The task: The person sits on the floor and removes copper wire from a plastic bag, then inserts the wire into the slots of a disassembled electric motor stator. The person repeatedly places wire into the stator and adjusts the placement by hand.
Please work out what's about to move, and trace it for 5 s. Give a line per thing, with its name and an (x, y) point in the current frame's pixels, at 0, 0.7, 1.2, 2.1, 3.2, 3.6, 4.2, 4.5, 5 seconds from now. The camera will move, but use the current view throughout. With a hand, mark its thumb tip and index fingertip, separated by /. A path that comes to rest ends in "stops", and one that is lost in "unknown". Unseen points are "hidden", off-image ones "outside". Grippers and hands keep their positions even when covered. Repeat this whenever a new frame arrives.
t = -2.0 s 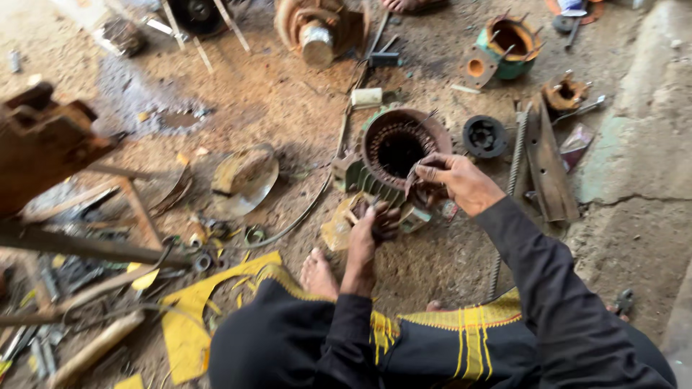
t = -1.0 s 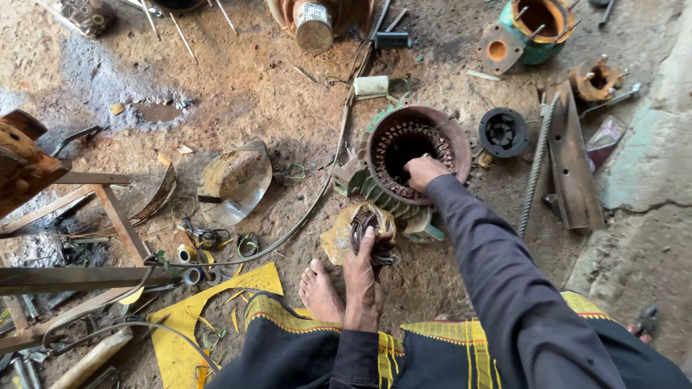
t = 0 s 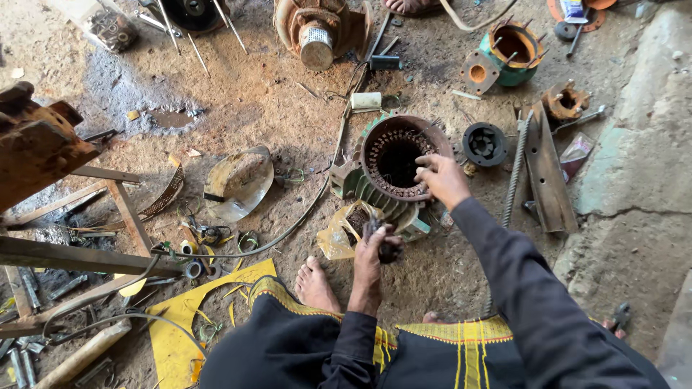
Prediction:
yellow plastic bag: (343, 229) (343, 229) (343, 229) (343, 229) (343, 229) (343, 229) (360, 221) (356, 222) (355, 231)
coiled bundle of dark copper wire: (383, 238) (378, 228) (405, 233) (408, 267) (431, 262) (418, 270) (426, 252) (390, 231) (362, 242)
left hand: (380, 231)/(390, 228) (363, 215)/(387, 216) (385, 223)/(404, 220) (402, 244)/(422, 256) (415, 265)/(415, 244) (405, 270)/(398, 260) (358, 215)/(328, 216) (339, 210)/(329, 197) (326, 222)/(312, 202)
right hand: (417, 169)/(414, 158) (408, 170)/(408, 167) (412, 241)/(416, 234) (403, 250)/(391, 249) (427, 275)/(429, 253) (414, 283)/(412, 268) (429, 258)/(424, 242) (387, 214)/(379, 209) (360, 241)/(360, 234)

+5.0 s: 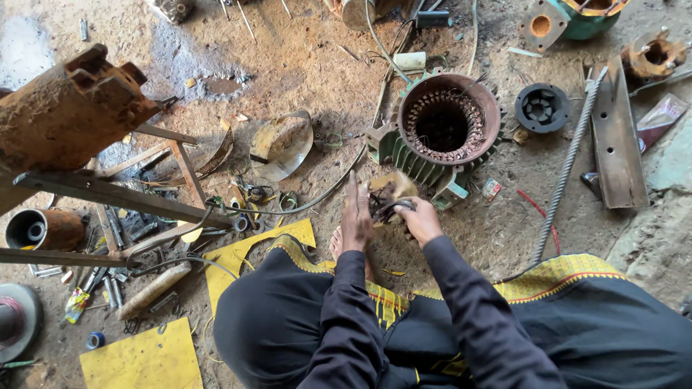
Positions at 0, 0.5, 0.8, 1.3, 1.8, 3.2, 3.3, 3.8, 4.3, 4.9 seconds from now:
yellow plastic bag: (389, 196) (406, 216) (404, 215) (392, 210) (384, 208) (396, 213) (398, 211) (356, 194) (359, 184) (358, 185)
coiled bundle of dark copper wire: (396, 207) (415, 238) (434, 228) (395, 216) (380, 213) (388, 208) hidden hidden hidden hidden
left hand: (360, 184)/(349, 165) (376, 185)/(379, 163) (396, 194)/(398, 173) (369, 190)/(359, 171) (363, 191)/(361, 169) (383, 172)/(384, 159) (397, 172)/(401, 155) (364, 177)/(380, 161) (341, 168)/(340, 146) (340, 171)/(333, 151)
right hand: (394, 206)/(395, 199) (433, 227)/(420, 225) (461, 221)/(443, 227) (414, 197)/(399, 196) (383, 197)/(376, 199) (380, 225)/(372, 220) (385, 220)/(371, 208) (355, 214)/(353, 207) (411, 190)/(399, 175) (457, 161)/(435, 137)

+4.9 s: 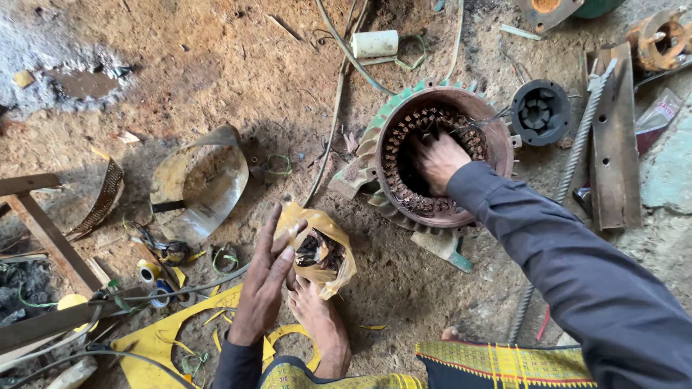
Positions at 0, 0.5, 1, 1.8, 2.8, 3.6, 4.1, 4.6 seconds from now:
yellow plastic bag: (317, 251) (306, 253) (306, 251) (314, 252) (294, 246) (281, 233) (303, 237) (280, 265)
small clump of dark copper wire: hidden hidden hidden (515, 133) (327, 231) (294, 229) hidden hidden
left hand: (289, 250)/(275, 208) (278, 251)/(258, 207) (271, 249)/(255, 206) (286, 239)/(268, 195) (265, 223)/(252, 182) (247, 218)/(232, 178) (243, 225)/(224, 186) (235, 269)/(214, 230)
right hand: (435, 179)/(407, 147) (437, 182)/(408, 151) (435, 170)/(423, 157) (525, 142)/(515, 129) (339, 242)/(338, 226) (309, 249)/(308, 206) (351, 238)/(358, 220) (354, 293)/(355, 281)

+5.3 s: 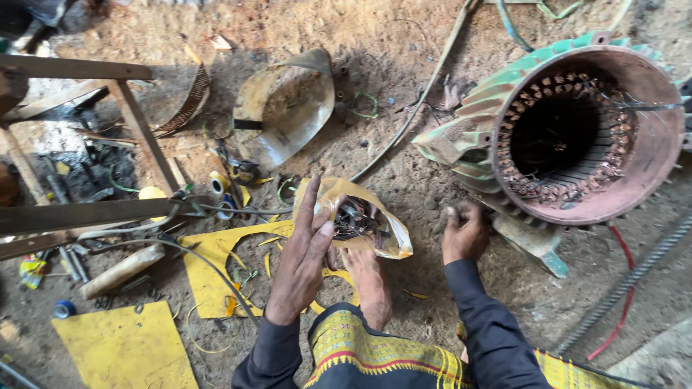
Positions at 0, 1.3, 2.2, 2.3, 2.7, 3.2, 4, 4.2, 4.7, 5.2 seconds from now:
large tangle of dark copper wire: hidden hidden hidden hidden hidden hidden hidden hidden (594, 126) (652, 176)
left hand: (329, 223)/(309, 178) (314, 214)/(296, 177) (320, 213)/(302, 172) (318, 214)/(302, 171) (320, 215)/(303, 172) (312, 218)/(298, 173) (311, 219)/(299, 176) (307, 218)/(294, 176) (309, 214)/(296, 172) (317, 205)/(299, 163)
right hand: (451, 210)/(460, 208) (580, 152)/(577, 124) (520, 150)/(516, 136) (519, 153)/(518, 140) (530, 154)/(505, 138) (528, 158)/(514, 141) (529, 153)/(524, 148) (539, 156)/(531, 133) (593, 136)/(596, 113) outside

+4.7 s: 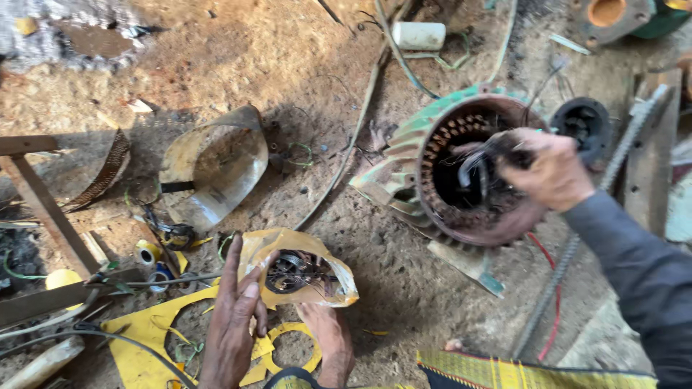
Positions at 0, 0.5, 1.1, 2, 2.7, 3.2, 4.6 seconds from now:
yellow plastic bag: (297, 268) (303, 266) (298, 271) (291, 260) (281, 253) (275, 248) (272, 263)
large tangle of dark copper wire: (500, 160) (549, 200) (316, 251) (287, 266) (282, 244) (277, 248) (282, 253)
left hand: (252, 282)/(234, 236) (260, 271)/(236, 227) (253, 256)/(232, 213) (242, 255)/(237, 214) (234, 264)/(224, 225) (234, 258)/(223, 217) (246, 255)/(240, 211)
right hand: (500, 168)/(498, 149) (588, 189)/(575, 169) (329, 247)/(324, 239) (299, 280)/(280, 248) (280, 268)/(269, 261) (273, 265)/(268, 246) (297, 239)/(301, 235)

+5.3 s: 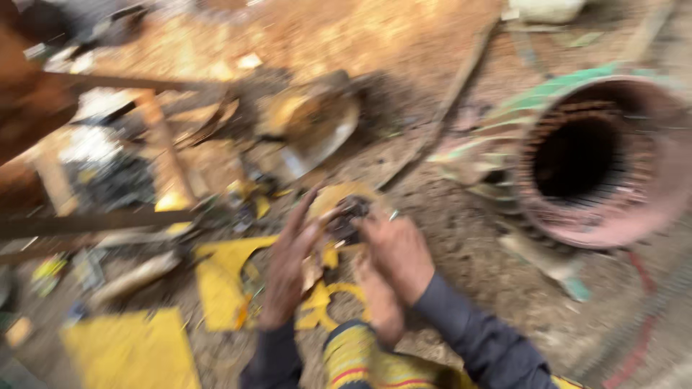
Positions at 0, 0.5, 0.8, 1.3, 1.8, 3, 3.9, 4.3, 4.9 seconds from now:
yellow plastic bag: (348, 214) (358, 224) (355, 227) (357, 225) (361, 224) (349, 211) (345, 215) (352, 216) (342, 217)
bunch of dark copper wire strands: hidden hidden hidden (567, 154) outside (352, 222) (346, 219) hidden hidden
left hand: (309, 230)/(310, 192) (304, 243)/(308, 210) (300, 251)/(304, 215) (300, 246)/(303, 212) (309, 241)/(311, 208) (316, 224)/(308, 185) (311, 221)/(312, 188) (303, 214)/(305, 180) (280, 225)/(279, 187)
right hand: (375, 252)/(363, 231) (415, 280)/(403, 253) (556, 162)/(568, 168) (571, 164)/(579, 149) outside (358, 232)/(347, 205) (362, 250)/(348, 223) (342, 237)/(323, 217) (364, 268)/(346, 245)

